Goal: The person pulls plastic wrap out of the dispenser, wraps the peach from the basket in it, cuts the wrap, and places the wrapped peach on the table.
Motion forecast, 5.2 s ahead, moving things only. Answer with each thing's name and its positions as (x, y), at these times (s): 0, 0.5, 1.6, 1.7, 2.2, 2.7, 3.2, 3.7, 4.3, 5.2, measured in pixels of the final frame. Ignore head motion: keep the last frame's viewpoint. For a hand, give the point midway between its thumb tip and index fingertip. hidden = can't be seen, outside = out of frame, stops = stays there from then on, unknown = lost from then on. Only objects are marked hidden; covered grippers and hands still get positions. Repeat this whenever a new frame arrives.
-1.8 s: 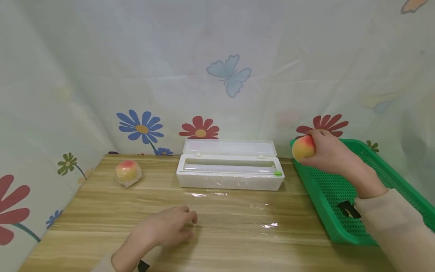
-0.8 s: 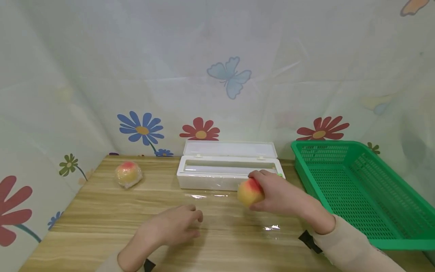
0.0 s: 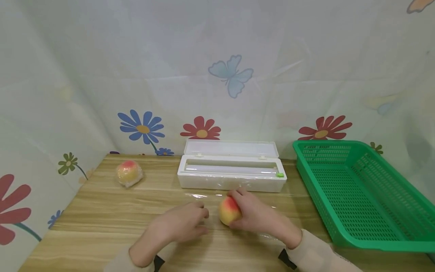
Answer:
yellow and red peach: (231, 211) (231, 209) (231, 209) (231, 209) (228, 203) (221, 196) (224, 192) (225, 189) (225, 184) (223, 181)
sheet of clear plastic wrap: (232, 211) (232, 211) (233, 210) (233, 210) (232, 207) (232, 200) (233, 195) (234, 189) (235, 184) (232, 180)
left hand: (210, 225) (211, 224) (215, 219) (213, 218) (213, 212) (212, 194) (218, 186) (219, 174) (219, 166) (216, 166)
right hand: (232, 207) (238, 205) (257, 227) (257, 225) (258, 217) (258, 208) (258, 192) (258, 176) (251, 176) (230, 181)

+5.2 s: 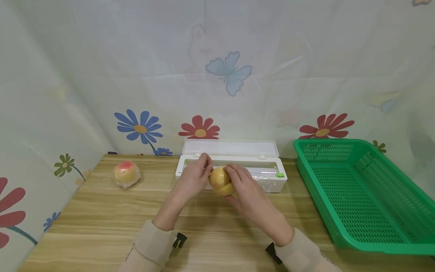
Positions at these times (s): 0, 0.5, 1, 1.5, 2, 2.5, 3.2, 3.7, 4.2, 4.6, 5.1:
yellow and red peach: (222, 181) (225, 177) (228, 177) (229, 174) (227, 170) (226, 169) (226, 167) (223, 168) stops
sheet of clear plastic wrap: (231, 181) (231, 179) (231, 179) (234, 177) (238, 175) (238, 173) stops
left hand: (215, 166) (220, 161) (231, 179) (234, 176) (231, 171) (231, 169) (231, 167) stops
right hand: (228, 182) (231, 177) (233, 175) (242, 176) (266, 180) (279, 177) (274, 173) (270, 175) stops

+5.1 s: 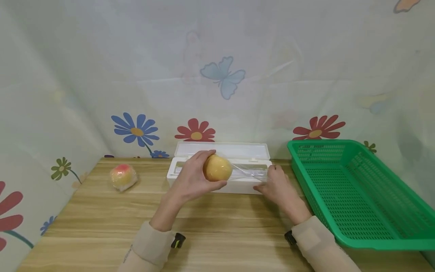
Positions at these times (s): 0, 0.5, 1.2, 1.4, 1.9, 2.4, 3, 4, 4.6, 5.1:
yellow and red peach: (217, 169) (217, 175) (215, 185) (215, 189) (214, 196) (214, 203) (215, 214) (220, 234) (220, 233) (219, 228)
sheet of clear plastic wrap: (232, 172) (233, 177) (233, 187) (233, 189) (233, 195) (234, 200) (233, 209) (226, 212) stops
left hand: (224, 167) (224, 173) (222, 183) (222, 186) (222, 194) (222, 199) (225, 213) (226, 230) (227, 227) (225, 221)

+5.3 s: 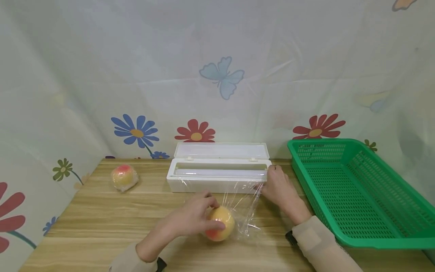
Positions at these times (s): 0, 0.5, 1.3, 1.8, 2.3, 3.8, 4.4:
yellow and red peach: (219, 224) (219, 217) (220, 208) (217, 205) (216, 202) (219, 202) (217, 197)
sheet of clear plastic wrap: (228, 209) (229, 206) (234, 205) (232, 203) (231, 201) (234, 197) (234, 193)
left hand: (225, 217) (226, 208) (227, 203) (224, 205) (223, 204) (227, 201) (226, 196)

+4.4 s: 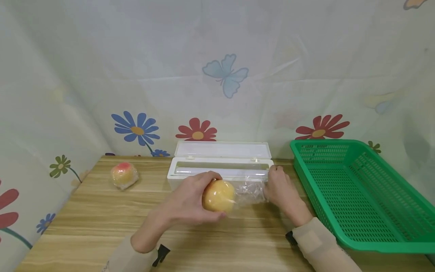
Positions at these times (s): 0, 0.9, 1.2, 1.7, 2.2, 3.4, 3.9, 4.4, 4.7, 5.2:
yellow and red peach: (219, 197) (217, 203) (217, 209) (220, 224) (222, 238) (222, 246) (221, 238) (222, 230) (223, 226) (222, 222)
sheet of clear plastic wrap: (236, 193) (237, 196) (236, 199) (239, 211) (240, 219) (226, 216) (226, 215) (228, 214) (226, 211) (225, 208)
left hand: (227, 196) (226, 200) (226, 204) (230, 218) (232, 231) (230, 237) (231, 228) (230, 214) (226, 209) (227, 216)
right hand: (273, 177) (273, 178) (274, 176) (266, 178) (265, 179) (268, 178) (270, 178) (252, 192) (235, 216) (232, 215)

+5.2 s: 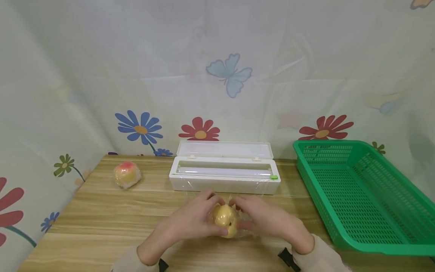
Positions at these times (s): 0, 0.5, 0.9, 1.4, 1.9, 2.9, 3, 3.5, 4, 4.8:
yellow and red peach: (225, 221) (225, 214) (224, 210) (224, 206) (224, 202) (222, 201) (222, 201) (222, 202) (223, 207) (222, 217)
sheet of clear plastic wrap: (228, 208) (230, 206) (232, 205) (234, 203) (234, 199) (235, 200) (236, 200) (236, 200) (237, 204) (234, 210)
left hand: (229, 216) (221, 210) (219, 206) (219, 202) (219, 198) (223, 192) (224, 191) (224, 192) (228, 191) (233, 193)
right hand: (235, 215) (246, 213) (256, 211) (265, 212) (262, 202) (269, 175) (271, 172) stops

